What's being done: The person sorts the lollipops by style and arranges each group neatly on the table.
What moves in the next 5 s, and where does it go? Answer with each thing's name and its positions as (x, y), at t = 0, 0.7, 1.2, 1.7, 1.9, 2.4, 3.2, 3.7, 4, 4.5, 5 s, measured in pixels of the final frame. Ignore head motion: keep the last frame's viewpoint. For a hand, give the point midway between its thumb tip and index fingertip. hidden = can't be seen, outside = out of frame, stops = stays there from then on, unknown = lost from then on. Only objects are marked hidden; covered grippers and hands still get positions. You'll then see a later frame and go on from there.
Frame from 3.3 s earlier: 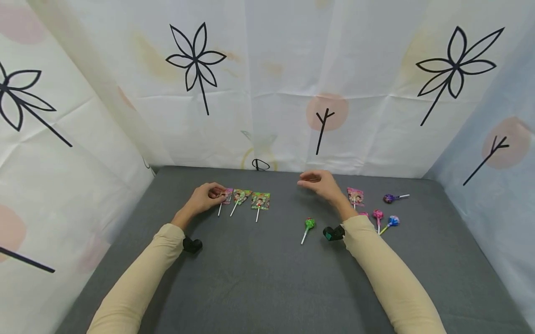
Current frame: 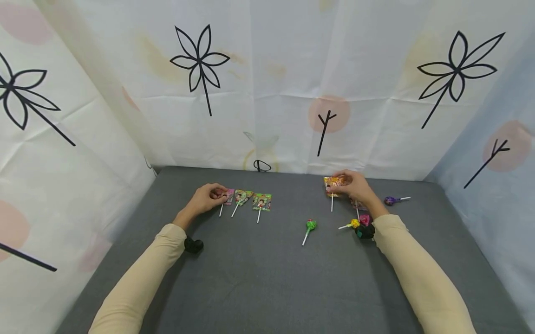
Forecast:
flat lollipop in orange wrapper: (333, 188) (336, 186) (328, 190) (310, 191) (302, 193) (286, 200) (281, 205) stops
right hand: (331, 183) (336, 177) (329, 183) (310, 186) (302, 187) (286, 194) (280, 200) (280, 201) (281, 200) (284, 199) (315, 187)

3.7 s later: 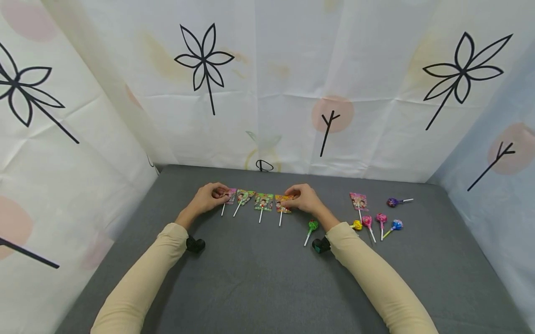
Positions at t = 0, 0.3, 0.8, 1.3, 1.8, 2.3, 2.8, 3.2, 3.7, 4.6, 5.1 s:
flat lollipop in pink wrapper: (359, 203) (359, 203) (359, 203) (359, 203) (359, 203) (359, 203) (359, 202) (358, 203) (359, 203) (363, 196) (353, 180)
right hand: (283, 201) (283, 200) (286, 199) (318, 187) (349, 189) (358, 194) (357, 200) (356, 201) (357, 201) (361, 190) (354, 175)

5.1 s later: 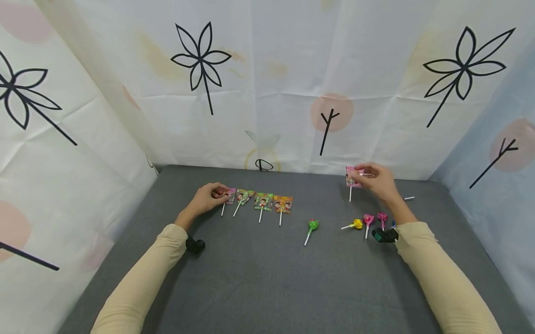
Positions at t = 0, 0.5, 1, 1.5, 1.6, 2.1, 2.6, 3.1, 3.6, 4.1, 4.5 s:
flat lollipop in pink wrapper: (353, 179) (337, 187) (323, 196) (305, 202) (303, 204) (302, 208) stops
right hand: (354, 173) (339, 180) (325, 189) (307, 196) (305, 197) (303, 202) (301, 203) (302, 203) (311, 200) (312, 213) (310, 223)

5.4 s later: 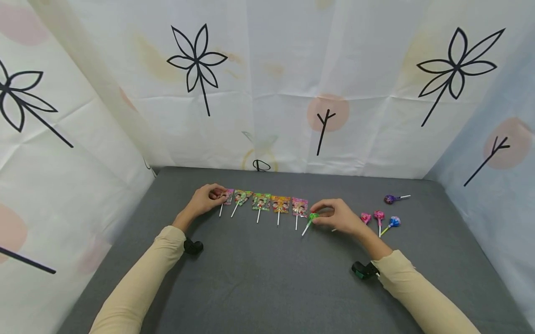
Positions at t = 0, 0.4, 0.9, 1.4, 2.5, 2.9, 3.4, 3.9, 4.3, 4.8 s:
round green lollipop: (311, 221) (307, 219) (273, 224) (251, 230) (219, 235) (215, 234) stops
right hand: (312, 218) (307, 215) (273, 220) (249, 226) (216, 231) (213, 230) (211, 229) (211, 229) (211, 228) (219, 223)

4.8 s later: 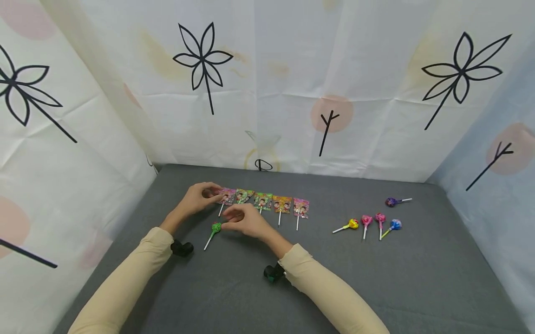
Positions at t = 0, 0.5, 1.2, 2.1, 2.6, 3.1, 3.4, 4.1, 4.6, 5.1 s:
left hand: (220, 195) (211, 205) (216, 224) stops
right hand: (221, 222) (238, 215) (281, 214) (347, 213) (351, 218) (349, 224) (348, 226) (350, 229) (354, 229) (351, 223)

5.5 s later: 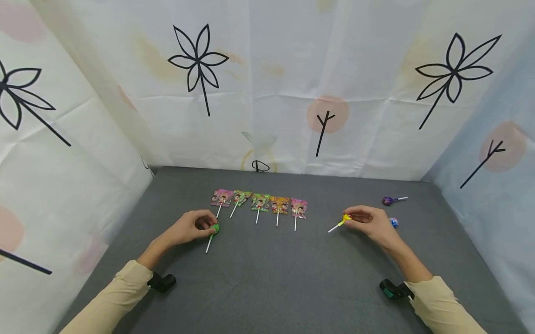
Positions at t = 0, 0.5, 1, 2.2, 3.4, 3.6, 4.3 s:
round yellow lollipop: (344, 220) (334, 217) (316, 224) (267, 235) (229, 236) stops
right hand: (345, 220) (335, 217) (315, 221) (266, 232) (226, 234) stops

